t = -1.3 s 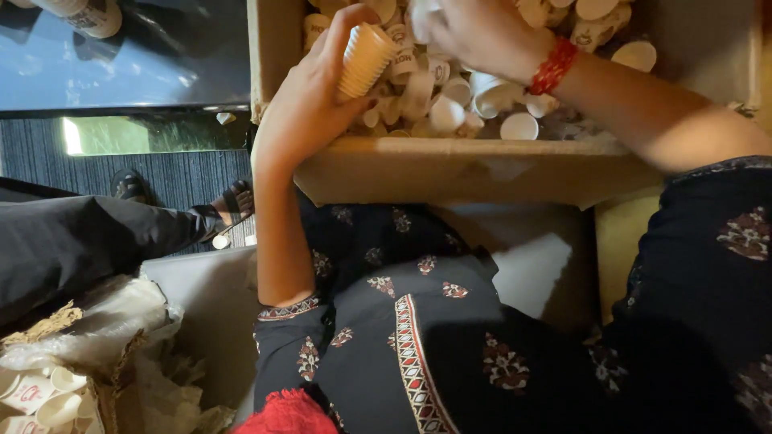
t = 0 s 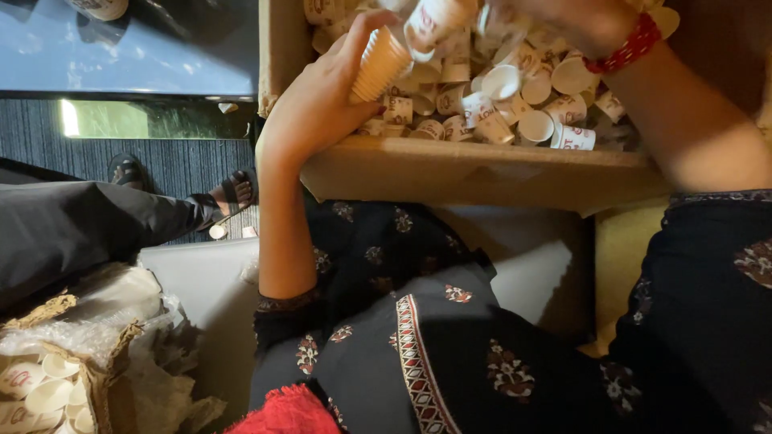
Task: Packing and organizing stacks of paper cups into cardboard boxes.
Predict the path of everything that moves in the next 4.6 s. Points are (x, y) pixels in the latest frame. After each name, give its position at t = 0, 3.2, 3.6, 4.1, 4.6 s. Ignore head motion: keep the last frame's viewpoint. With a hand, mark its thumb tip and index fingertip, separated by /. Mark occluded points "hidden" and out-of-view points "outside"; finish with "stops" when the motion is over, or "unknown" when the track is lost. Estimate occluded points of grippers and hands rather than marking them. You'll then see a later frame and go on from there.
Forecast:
tall stack of white paper cups: (380, 64) (386, 48) (377, 46) (374, 47) (337, 37)
left hand: (378, 104)/(387, 17) (371, 110)/outside (368, 108)/outside (363, 109)/outside (359, 79)/outside
right hand: (452, 4)/(453, 6) outside/(475, 1) (441, 3)/outside outside/(479, 3) outside

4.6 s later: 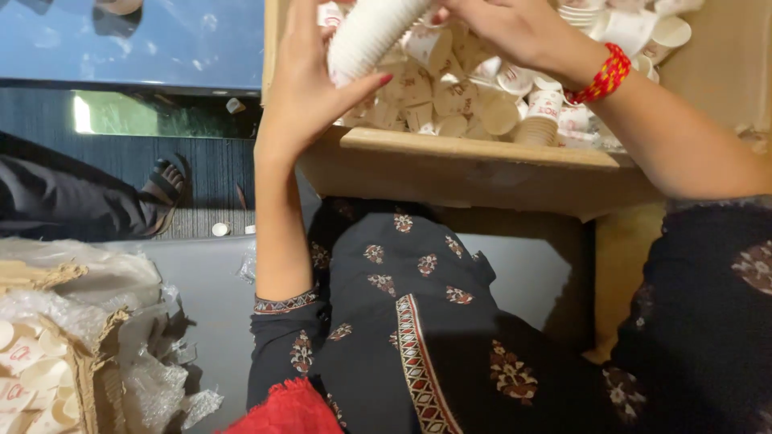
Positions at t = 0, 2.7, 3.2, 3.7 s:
tall stack of white paper cups: (374, 30) outside stops
left hand: (389, 73)/outside (438, 62)/(453, 12) (432, 65)/(444, 14) (425, 62)/(441, 11)

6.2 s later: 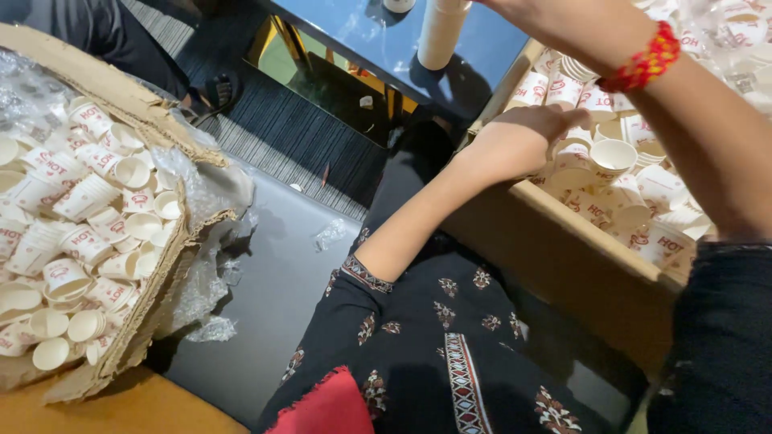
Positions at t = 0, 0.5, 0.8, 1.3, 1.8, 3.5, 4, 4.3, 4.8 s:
tall stack of white paper cups: (443, 29) (443, 29) (443, 29) (443, 29) (443, 29) (443, 29) (453, 20) (455, 54) (447, 138)
clear plastic cup sleeve: hidden outside outside outside (596, 68) outside (458, 4) (459, 51) (439, 154)
left hand: (565, 156)/(586, 123) (570, 154)/(603, 132) (573, 153)/(611, 133) (565, 139)/(603, 120) (571, 136)/(606, 124) outside (408, 45)/(402, 39) (401, 41)/(394, 31) (439, 51)/(407, 28)

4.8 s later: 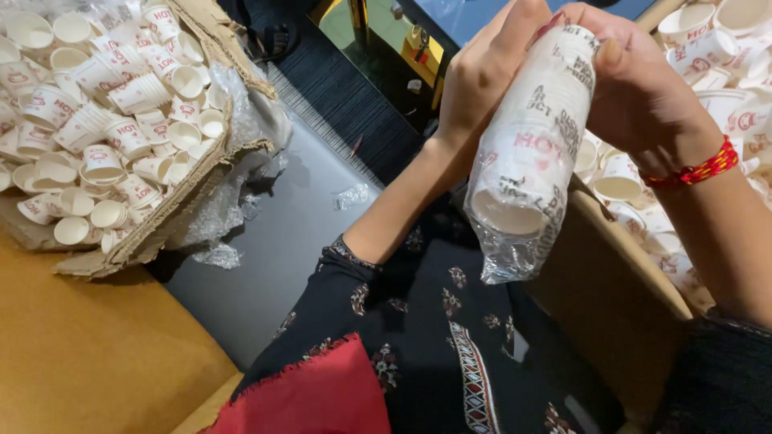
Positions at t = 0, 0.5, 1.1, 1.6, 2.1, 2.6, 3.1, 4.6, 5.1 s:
tall stack of white paper cups: (534, 139) (528, 219) (495, 138) (486, 157) (510, 192) (470, 50) (494, 10) hidden hidden
clear plastic cup sleeve: (531, 151) (530, 208) (506, 129) (487, 157) (511, 191) (471, 50) (494, 10) hidden hidden
left hand: (562, 49)/(541, 18) (531, 79)/(549, 54) (529, 158)/(507, 87) (525, 161)/(496, 105) (504, 151)/(509, 106) (534, 109)/(532, 59) (511, 29)/outside outside (618, 140)/(634, 69)
right hand: (609, 54)/(562, 52) (569, 185)/(543, 145) (563, 103)/(556, 101) (513, 144)/(516, 124) (552, 102)/(534, 107) (553, 95)/(555, 53) (495, 137)/(504, 89) (519, 138)/(543, 94) (661, 147)/(674, 140)

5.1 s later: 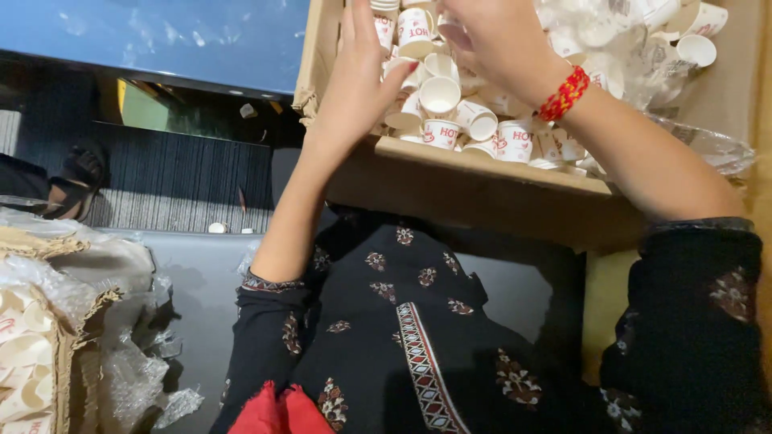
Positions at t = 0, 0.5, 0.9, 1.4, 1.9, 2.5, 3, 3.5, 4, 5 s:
stack of white paper cups: hidden (354, 32) (360, 38) (406, 34) (399, 47) (397, 63) (410, 62) (392, 47) (377, 40) (400, 41)
left hand: (409, 52)/outside (372, 49)/(353, 4) (384, 37)/(353, 1) (409, 82)/outside (415, 90)/outside (407, 95)/(402, 27) (412, 94)/(413, 17) (401, 87)/outside (392, 70)/outside (391, 66)/outside
right hand: (446, 30)/(451, 18) (404, 2)/outside (410, 12)/outside (429, 28)/outside (422, 42)/(416, 62) (452, 95)/(434, 53) (444, 48)/outside (408, 55)/(404, 41) (413, 137)/(400, 95) outside

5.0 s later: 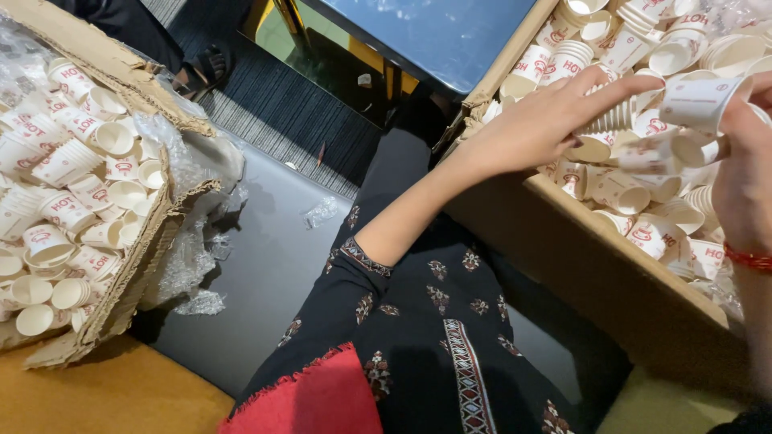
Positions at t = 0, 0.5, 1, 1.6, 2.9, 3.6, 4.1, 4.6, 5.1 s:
stack of white paper cups: (607, 115) (614, 144) (610, 136) (601, 121) (606, 133) (603, 139) (596, 137) (598, 131) (611, 128)
white paper cup with red print: (702, 104) (647, 147) hidden hidden hidden hidden hidden hidden hidden
short stack of nested paper cups: hidden hidden hidden hidden hidden hidden hidden (657, 111) (688, 114)
left hand: (572, 129)/(657, 74) (549, 149)/(662, 109) (578, 159)/(662, 82) (572, 151)/(644, 81) (569, 170)/(649, 98) (557, 173)/(638, 103) (567, 179)/(633, 99) (571, 170)/(638, 88) (577, 172)/(651, 84)
right hand: (723, 108)/(708, 98) (636, 150)/(622, 136) (669, 106)/(660, 75) (578, 164)/(595, 157) (641, 122)/(656, 91) (622, 177)/(641, 129) (609, 154)/(630, 100) (688, 106)/(698, 98) (697, 112)/(718, 104)

